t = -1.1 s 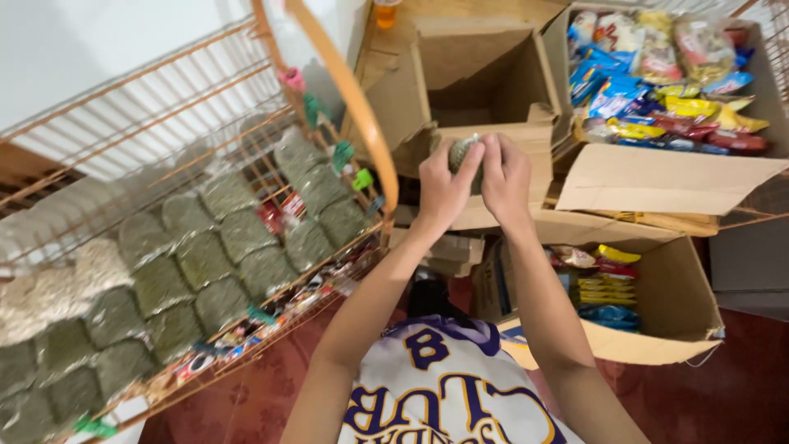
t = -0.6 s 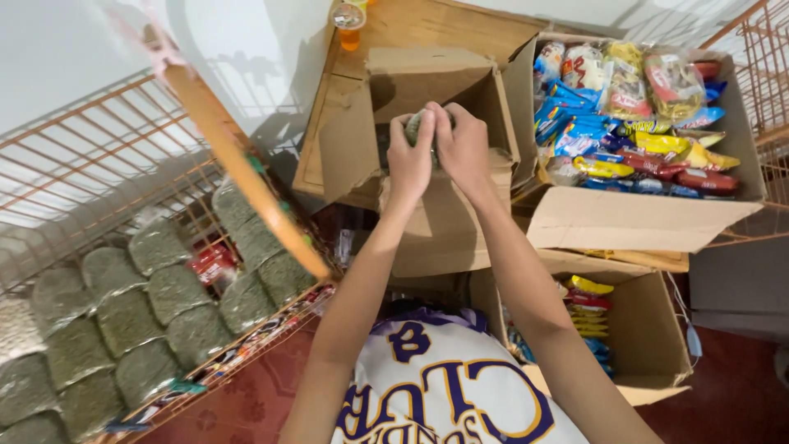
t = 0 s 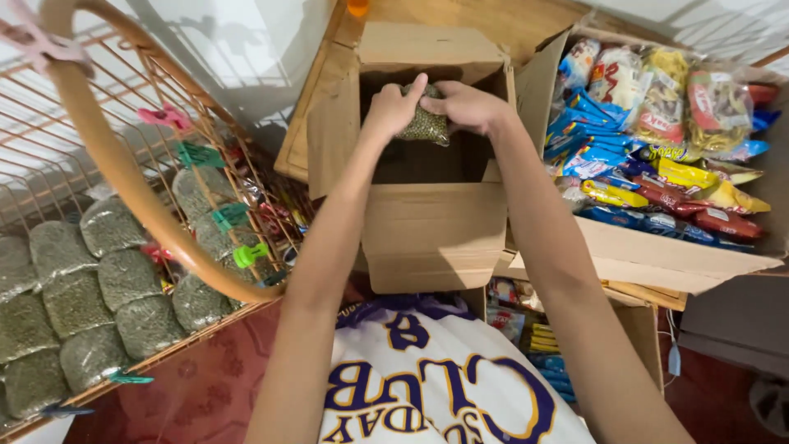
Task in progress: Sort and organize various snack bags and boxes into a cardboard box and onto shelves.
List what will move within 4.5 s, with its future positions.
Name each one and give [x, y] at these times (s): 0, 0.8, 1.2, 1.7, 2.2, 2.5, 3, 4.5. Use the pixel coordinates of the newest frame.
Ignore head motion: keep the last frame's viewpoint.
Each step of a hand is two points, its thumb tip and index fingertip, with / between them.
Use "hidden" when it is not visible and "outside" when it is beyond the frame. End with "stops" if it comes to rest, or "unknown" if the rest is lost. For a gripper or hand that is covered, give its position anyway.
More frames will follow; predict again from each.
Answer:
left hand: [422, 76]/[403, 99] [394, 147]/[395, 138] [389, 144]/[390, 132] [397, 142]/[397, 130] [400, 149]/[401, 140] [403, 165]/[405, 159] [403, 181]/[401, 174] [365, 264]/[330, 236]
right hand: [421, 98]/[416, 101] [424, 134]/[428, 129] [436, 134]/[439, 127] [427, 135]/[421, 134] [424, 135]/[411, 133] [425, 144]/[416, 139] [418, 152]/[408, 148] [346, 267]/[351, 228]

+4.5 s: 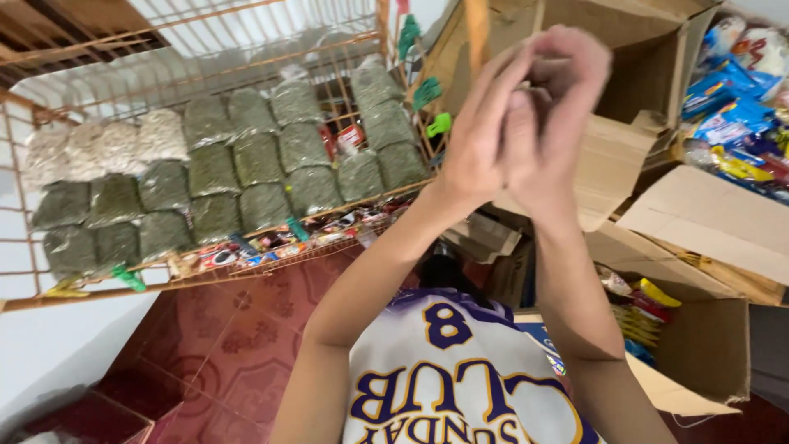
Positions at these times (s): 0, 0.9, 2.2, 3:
plastic bag of green mung beans: [360, 176] [364, 155] [348, 159] [443, 169]
left hand: [526, 104]/[524, 48] [358, 152]/[351, 132] [364, 145]/[352, 138] [459, 223]/[452, 124]
right hand: [519, 92]/[553, 37] [369, 155]/[375, 131] [343, 125]/[328, 115] [493, 123]/[486, 116]

